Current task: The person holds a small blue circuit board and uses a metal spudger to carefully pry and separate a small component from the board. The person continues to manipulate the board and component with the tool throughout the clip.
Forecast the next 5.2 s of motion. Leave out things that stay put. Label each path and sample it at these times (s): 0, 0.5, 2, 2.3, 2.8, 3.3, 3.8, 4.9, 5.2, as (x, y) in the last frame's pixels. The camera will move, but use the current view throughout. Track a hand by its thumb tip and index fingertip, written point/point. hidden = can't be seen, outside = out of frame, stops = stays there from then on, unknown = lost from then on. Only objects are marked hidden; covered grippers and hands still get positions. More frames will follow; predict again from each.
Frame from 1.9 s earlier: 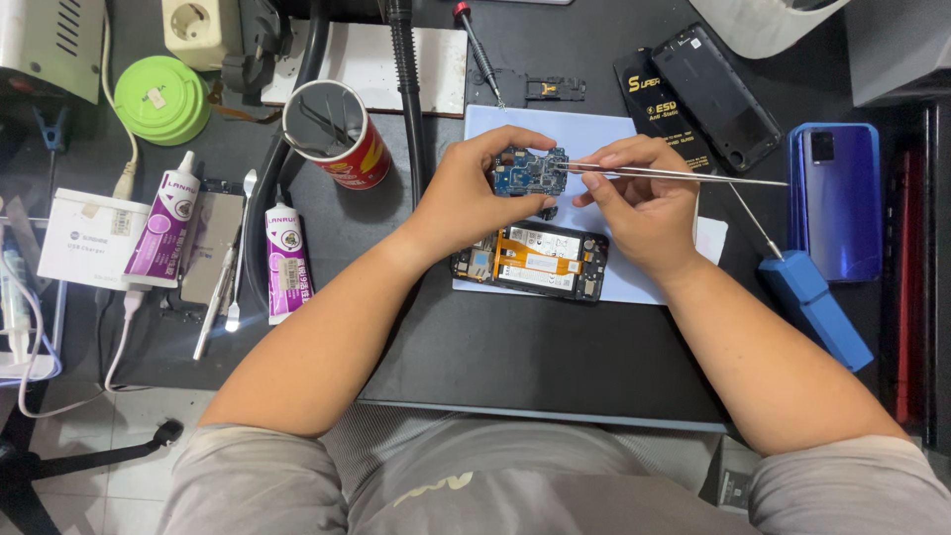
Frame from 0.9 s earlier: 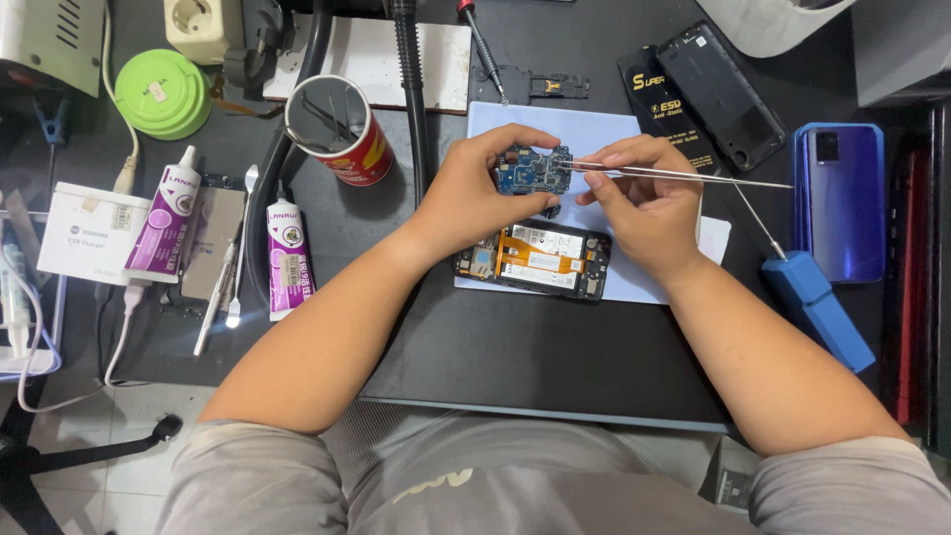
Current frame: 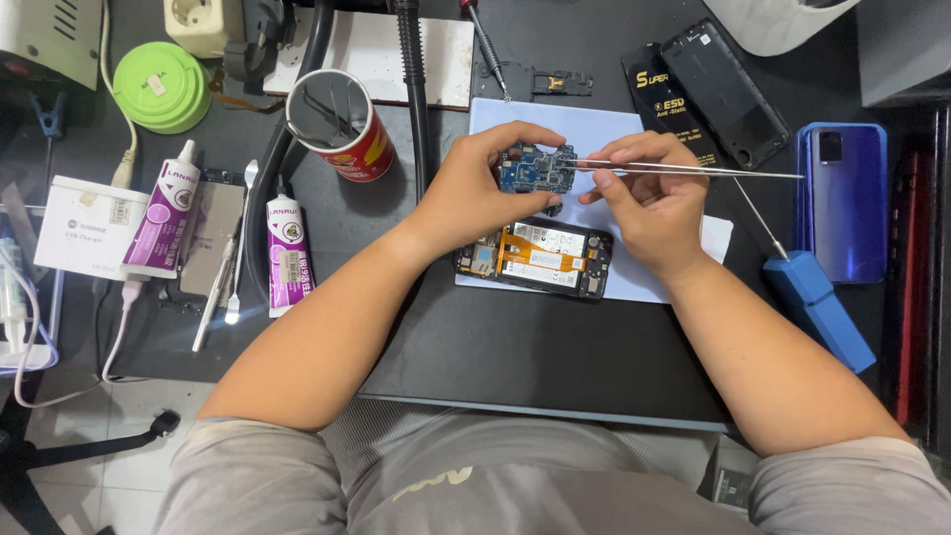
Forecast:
left hand: (552, 203)/(561, 147) (554, 204)/(563, 148) (554, 212)/(566, 154) (555, 212)/(567, 155) (553, 206)/(562, 147) (552, 191)/(555, 131) stops

